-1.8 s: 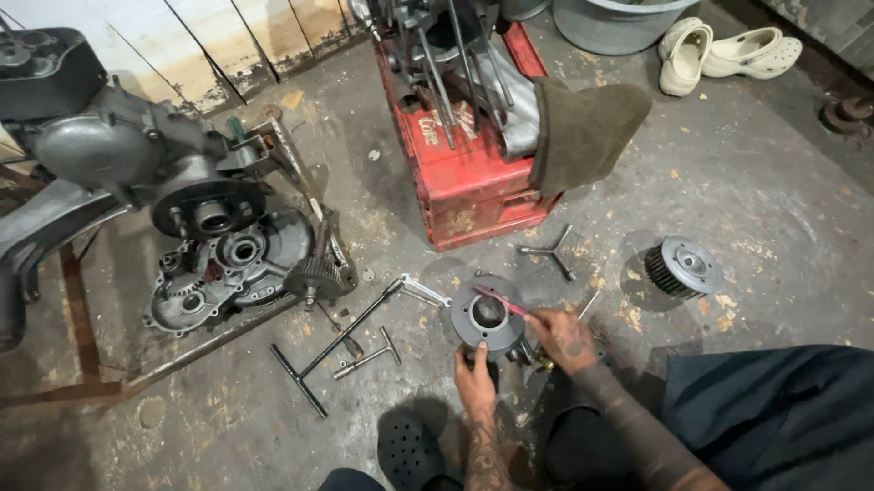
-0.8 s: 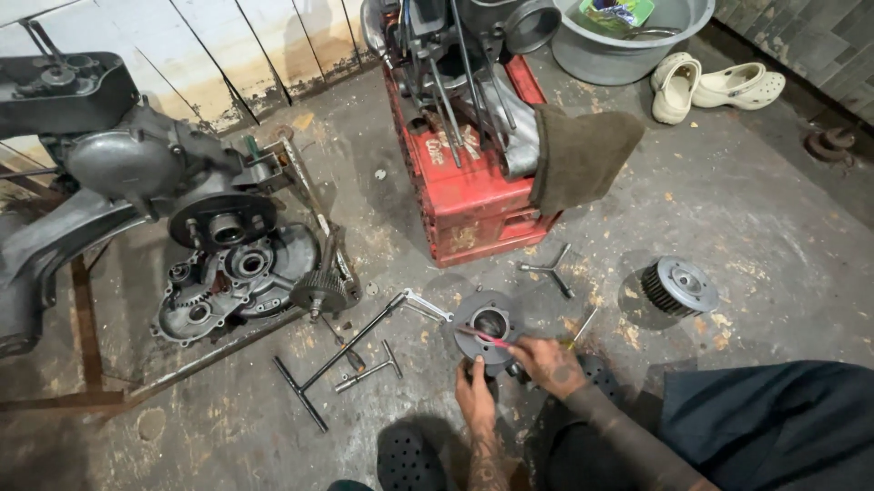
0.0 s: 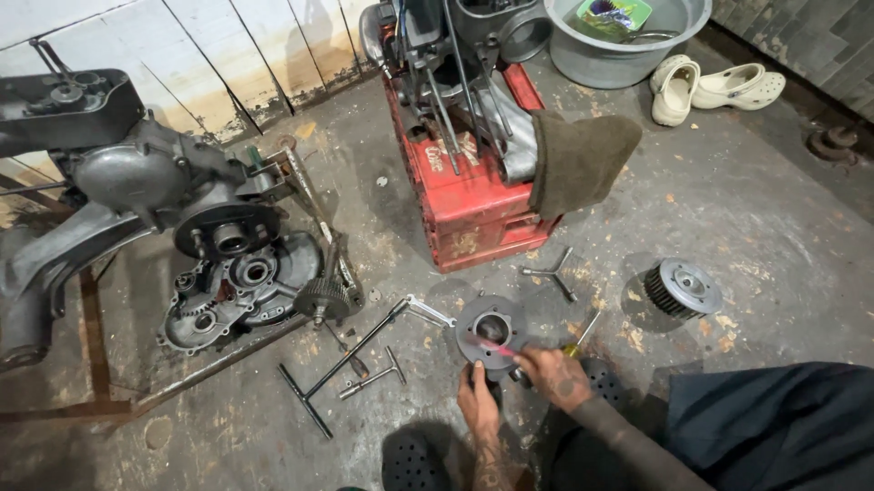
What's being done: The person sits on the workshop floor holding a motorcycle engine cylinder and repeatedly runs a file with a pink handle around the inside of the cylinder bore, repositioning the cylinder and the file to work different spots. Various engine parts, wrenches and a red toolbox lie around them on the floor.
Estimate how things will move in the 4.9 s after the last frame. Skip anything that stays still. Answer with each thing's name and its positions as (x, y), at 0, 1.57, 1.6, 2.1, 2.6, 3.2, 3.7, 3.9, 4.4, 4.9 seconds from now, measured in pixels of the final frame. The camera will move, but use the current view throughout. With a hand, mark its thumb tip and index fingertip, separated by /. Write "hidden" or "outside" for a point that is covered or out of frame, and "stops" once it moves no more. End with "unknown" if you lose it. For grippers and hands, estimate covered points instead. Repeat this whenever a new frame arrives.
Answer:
pink-handled file: (500, 351) (523, 337) (525, 335) (726, 245) (818, 209) (554, 348) (497, 347) (502, 322) (500, 319) (499, 342)
grey engine cylinder: (490, 331) (491, 336) (491, 336) (496, 328) (508, 323) (508, 323) (488, 321) stops
left hand: (478, 367)/(475, 362) (474, 367)/(476, 363) (474, 367)/(476, 364) (484, 358)/(473, 352) (447, 314)/(434, 312) (433, 393)/(430, 364) (502, 384)/(451, 344) (506, 367)/(457, 340) (504, 371)/(460, 344) (505, 374)/(460, 347)
right hand: (519, 361)/(523, 361) (547, 350)/(551, 349) (552, 347)/(555, 347) (763, 269)/(759, 277) (833, 260)/(830, 267) (580, 341)/(584, 343) (517, 339)/(522, 333) (520, 313)/(528, 304) (518, 305)/(526, 298) (512, 329)/(528, 322)

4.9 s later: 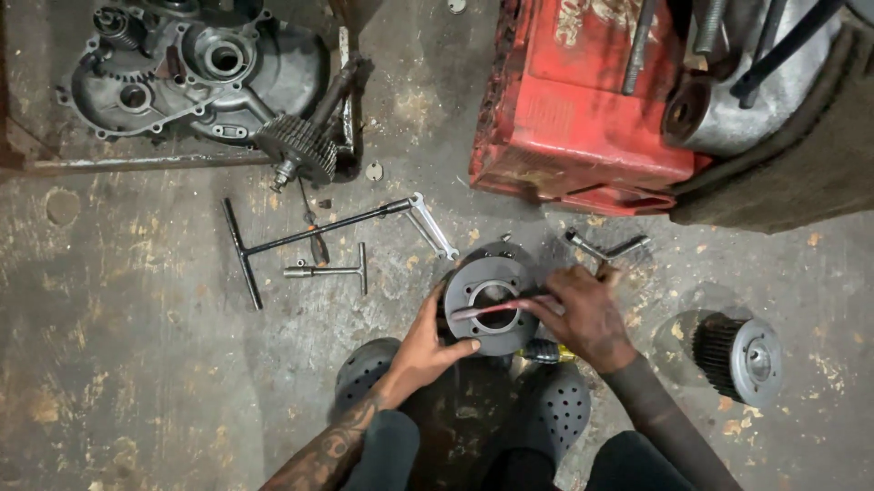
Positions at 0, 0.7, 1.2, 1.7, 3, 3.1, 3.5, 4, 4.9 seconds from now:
pink-handled file: (497, 308) (522, 281) (492, 307) (525, 276) (487, 325) (507, 306) (524, 280) (485, 318) (495, 307)
right hand: (522, 303)/(545, 305) (536, 286)/(559, 283) (509, 309)/(539, 305) (550, 282)/(577, 283) (510, 328)/(538, 320) (524, 312)/(542, 313) (547, 287)/(564, 288) (504, 321)/(532, 316) (524, 312)/(540, 309)

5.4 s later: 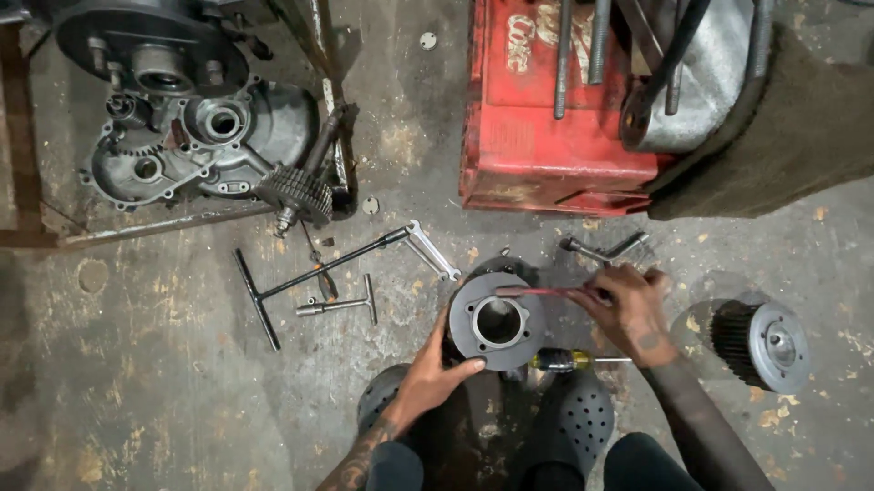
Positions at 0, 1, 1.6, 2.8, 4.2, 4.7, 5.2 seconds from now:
pink-handled file: (541, 292) (491, 314) (558, 336) (541, 346) (503, 329) (563, 334) (543, 299)
right hand: (568, 298)/(586, 297) (512, 316)/(534, 306) (585, 344)/(604, 340) (572, 347)/(589, 345) (527, 327)/(546, 314) (594, 342)/(607, 331) (568, 308)/(587, 308)

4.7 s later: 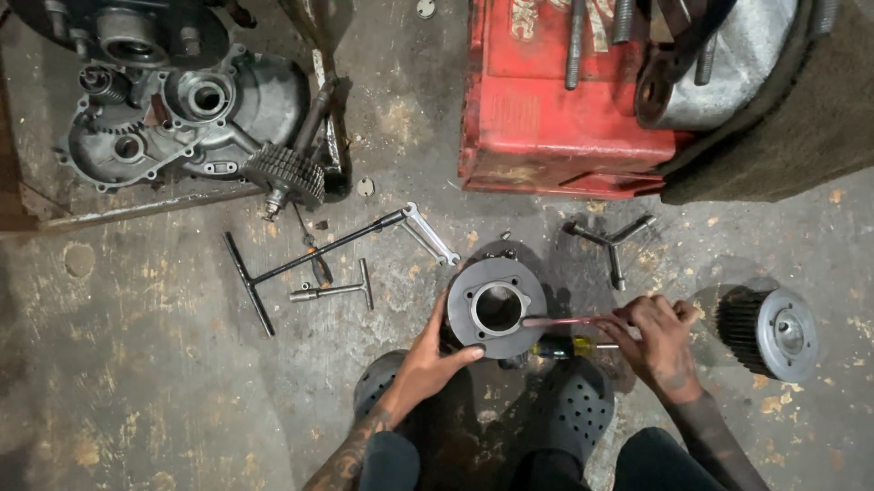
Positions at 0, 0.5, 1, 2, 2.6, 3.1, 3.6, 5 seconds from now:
pink-handled file: (568, 321) (548, 285) (507, 321) (519, 281) (552, 327) (526, 277) (515, 330) (580, 315)
left hand: (477, 356)/(450, 290) (477, 355)/(450, 292) (478, 355)/(450, 290) (477, 356)/(449, 290) (488, 353)/(450, 288) (487, 351)/(451, 287) (485, 353)/(450, 288) (480, 364)/(465, 315)
right hand: (600, 329)/(614, 318) (574, 295)/(594, 294) (535, 322)/(550, 315) (544, 285)/(562, 284) (585, 330)/(603, 321) (555, 281)/(573, 281) (544, 330)/(566, 324) (607, 326)/(610, 332)

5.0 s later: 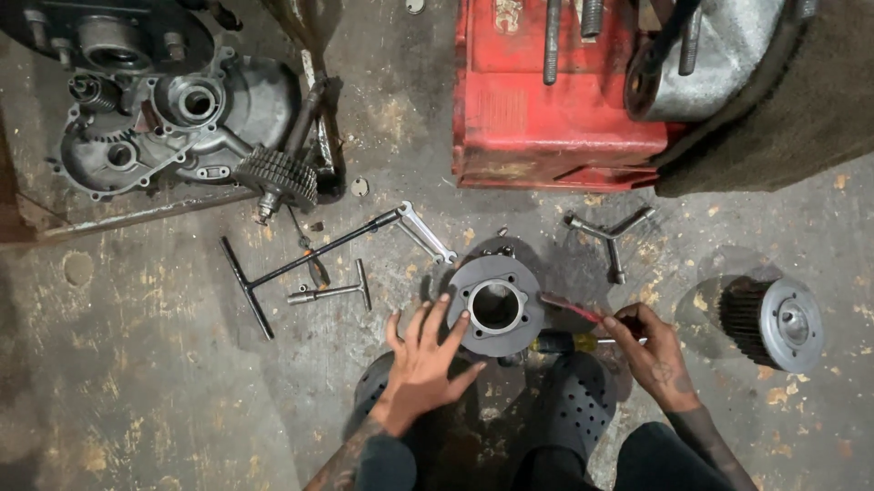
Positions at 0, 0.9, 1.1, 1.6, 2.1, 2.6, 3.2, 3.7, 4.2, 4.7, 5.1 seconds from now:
pink-handled file: (582, 312) (579, 309) (587, 312) (589, 310) (591, 308) (562, 297) (517, 290) (519, 312) (557, 355) (544, 356) (559, 361)
grey engine cylinder: (494, 304) (513, 300) (526, 299) (523, 292) (537, 286) (528, 287) (483, 301) (490, 300) (513, 300) (567, 307) (565, 314)
left hand: (482, 365)/(465, 315) (497, 374)/(504, 335) (518, 365)/(529, 324) (529, 339)/(530, 305) (497, 304)/(494, 270) (480, 335)/(456, 282) (484, 362)/(446, 304) (478, 386)/(456, 334) (473, 375)/(467, 333) (467, 369)/(464, 334) (466, 367)/(466, 335)
right hand: (609, 323)/(612, 330) (611, 324)/(612, 326) (616, 322)/(618, 325) (610, 319)/(618, 323) (614, 317)/(620, 323) (591, 309)/(607, 306) (550, 296)/(554, 293) (561, 319)/(567, 306) (592, 357)/(596, 347) (553, 361)/(558, 341) (591, 366)/(601, 353)

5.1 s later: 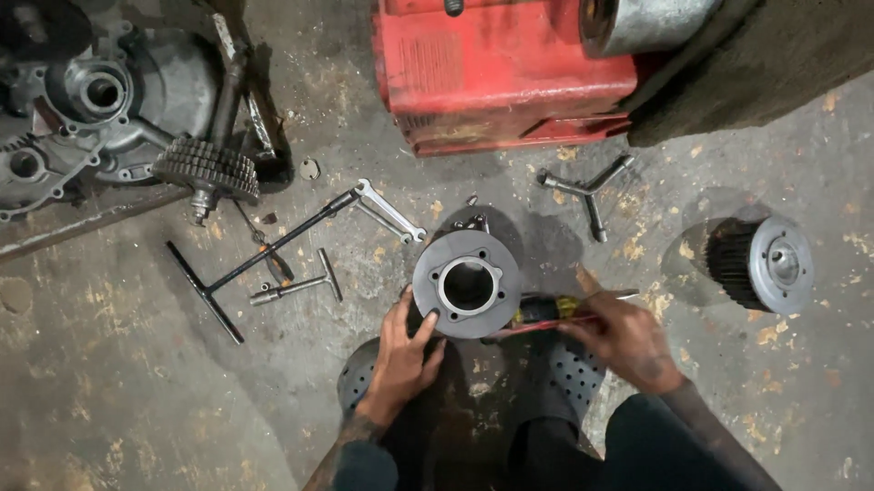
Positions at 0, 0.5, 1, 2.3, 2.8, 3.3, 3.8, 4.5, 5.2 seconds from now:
pink-handled file: (535, 326) (516, 338) (568, 307) (729, 360) outside (859, 361) (694, 241) (580, 303) (562, 303)
grey engine cylinder: (467, 284) (425, 293) (420, 287) hidden hidden hidden hidden hidden hidden
left hand: (443, 343)/(437, 311) (427, 337)/(435, 314) (432, 341)/(436, 310) (378, 457)/(375, 420) outside outside (495, 405)/(472, 347) (470, 359)/(488, 298) (474, 359)/(491, 297)
right hand: (568, 327)/(577, 313) (540, 345)/(558, 334) (605, 312)/(614, 312) (772, 403)/(754, 409) outside unknown

